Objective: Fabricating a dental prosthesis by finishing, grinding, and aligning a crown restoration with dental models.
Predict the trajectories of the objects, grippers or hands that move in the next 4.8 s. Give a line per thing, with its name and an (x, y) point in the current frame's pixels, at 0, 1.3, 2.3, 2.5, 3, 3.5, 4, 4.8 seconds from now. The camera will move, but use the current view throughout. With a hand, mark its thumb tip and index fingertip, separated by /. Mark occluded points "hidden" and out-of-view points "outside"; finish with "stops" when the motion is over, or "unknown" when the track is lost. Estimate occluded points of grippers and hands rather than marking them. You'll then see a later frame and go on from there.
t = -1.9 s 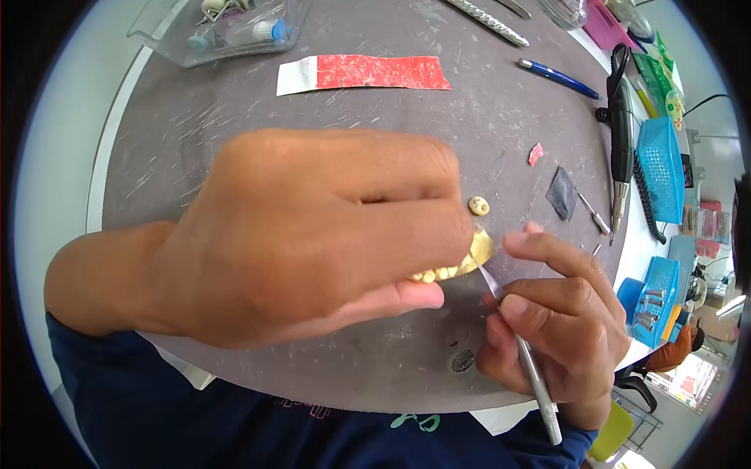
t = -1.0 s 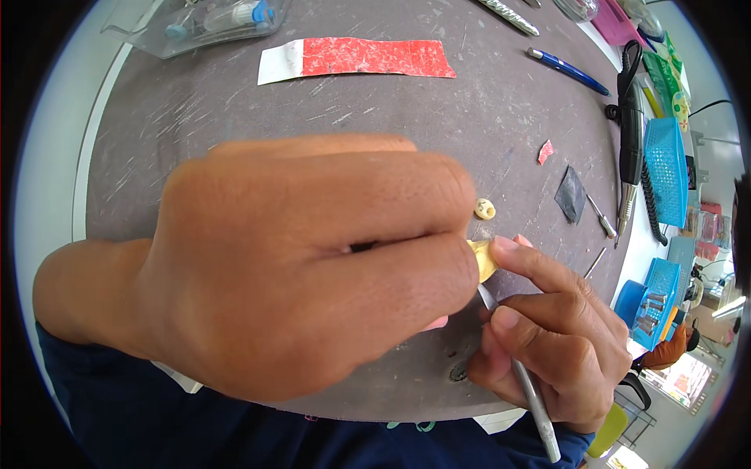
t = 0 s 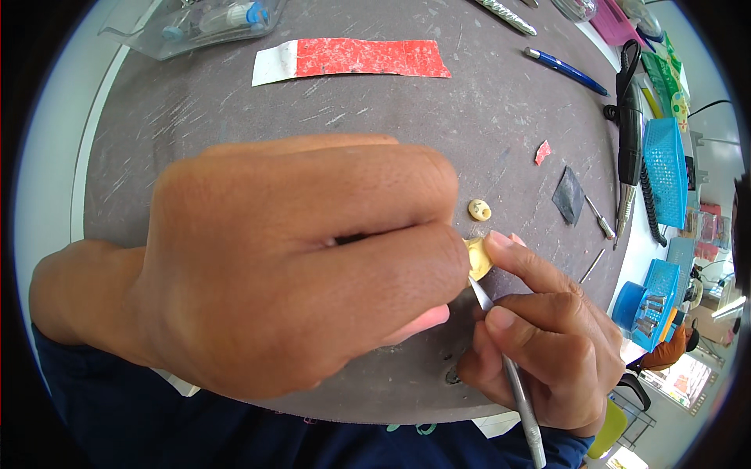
yellow dental model: (476, 258) (475, 255) (473, 258) (474, 257) (479, 267) (475, 298) (474, 300) (463, 290)
left hand: (432, 295)/(454, 258) (403, 302)/(415, 269) (400, 306)/(429, 275) (432, 303)/(474, 274) (414, 299)/(441, 259) (408, 273)/(426, 231) (406, 268)/(418, 225) (404, 274)/(416, 232)
right hand: (467, 312)/(502, 315) (461, 311)/(492, 312) (464, 321)/(499, 319) (471, 321)/(502, 317) (468, 332)/(503, 323) (474, 336)/(496, 330) (482, 330)/(496, 328) (471, 315)/(489, 318)

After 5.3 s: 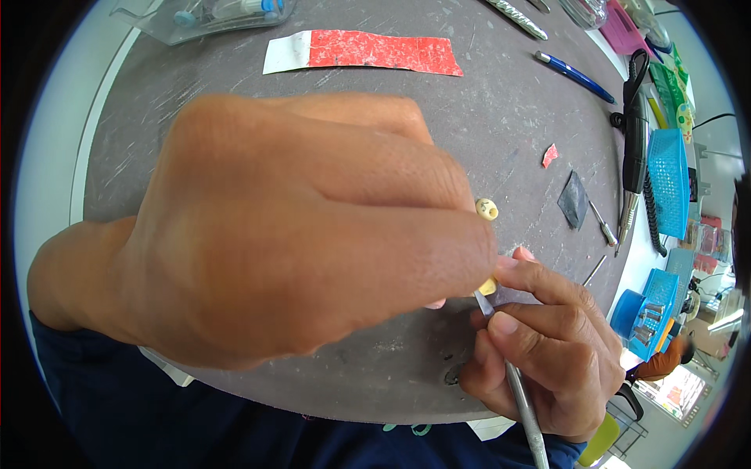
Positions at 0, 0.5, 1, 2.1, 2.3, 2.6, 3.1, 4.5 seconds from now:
yellow dental model: (487, 286) (489, 283) (492, 269) (489, 265) (490, 264) (489, 266) (485, 266) (480, 269)
left hand: (425, 279)/(443, 239) (433, 273)/(448, 236) (448, 299)/(462, 265) (406, 302)/(427, 271) (470, 305)/(496, 262) (435, 301)/(457, 268) (406, 304)/(428, 273) (417, 304)/(431, 265)
right hand: (481, 322)/(504, 325) (471, 316)/(498, 322) (470, 315)/(501, 318) (472, 315)/(508, 317) (471, 322)/(503, 322) (478, 327)/(513, 323) (460, 328)/(504, 326) (474, 328)/(518, 334)

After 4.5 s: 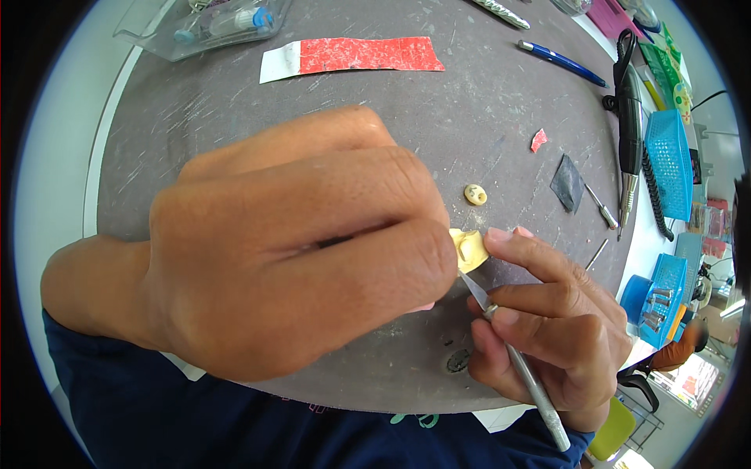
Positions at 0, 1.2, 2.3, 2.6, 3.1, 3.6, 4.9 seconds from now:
yellow dental model: (467, 250) (349, 70) stops
silver scalpel: (520, 361) (528, 155) stops
small ivory dental crown: (475, 195) (475, 190) (583, 272) (591, 294) (581, 269) (589, 266) hidden
black rotary handpiece: (629, 136) (629, 136) (629, 136) (627, 121) (657, 358) (610, 362) (607, 366)
left hand: (413, 290)/(421, 249) (413, 242)/(412, 210) (572, 263)/(566, 237) (575, 279)/(579, 258) (562, 254)/(566, 239) (560, 254)/(562, 234) unknown
right hand: (473, 314)/(514, 317) (493, 207)/(499, 179) (636, 179)/(658, 192) (615, 145)/(620, 178) (618, 313)/(675, 265) (532, 341)/(618, 310) (528, 348)/(616, 319)

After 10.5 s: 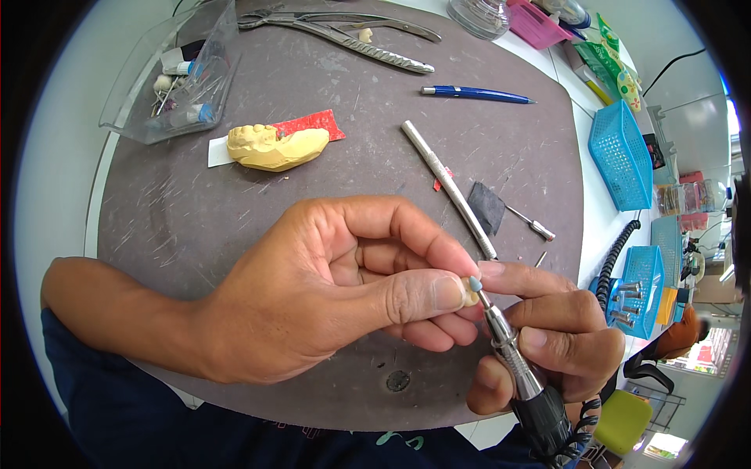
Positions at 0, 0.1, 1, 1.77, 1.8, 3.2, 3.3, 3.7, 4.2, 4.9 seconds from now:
small ivory dental crown: (469, 294) (468, 294) (466, 299) (468, 296) (467, 297) (466, 288) (465, 287) (466, 288) (466, 288) (464, 278)

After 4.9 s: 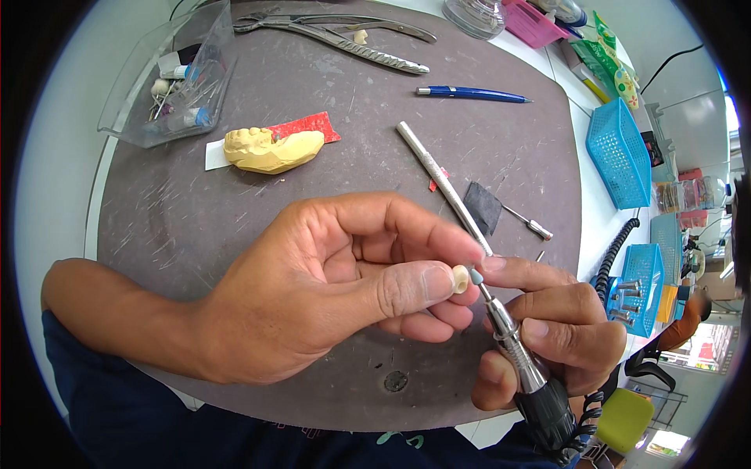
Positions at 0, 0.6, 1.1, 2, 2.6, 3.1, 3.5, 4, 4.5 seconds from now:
yellow dental model: (272, 151) (272, 151) (272, 151) (272, 151) (272, 151) (272, 151) (287, 149) (402, 278) (426, 281)
small ivory dental crown: (460, 279) (460, 285) hidden hidden hidden hidden (516, 237) (511, 235) (507, 280)
black rotary handpiece: (528, 373) (524, 379) (628, 208) (562, 155) (564, 161) stops
left hand: (441, 272)/(458, 255) (439, 277)/(459, 258) (437, 312)/(450, 305) (439, 268)/(461, 262) (448, 264)/(440, 276) (465, 334)/(426, 301) (239, 189)/(275, 121) (378, 310)/(428, 233) (396, 311)/(437, 200)
right hand: (457, 366)/(532, 325) (463, 374)/(537, 324) (600, 185)/(598, 182) (554, 184)/(578, 186) (534, 235)/(565, 204) (491, 292)/(496, 280) (550, 238)/(544, 225) (529, 240)/(532, 229) (519, 288)/(517, 267)

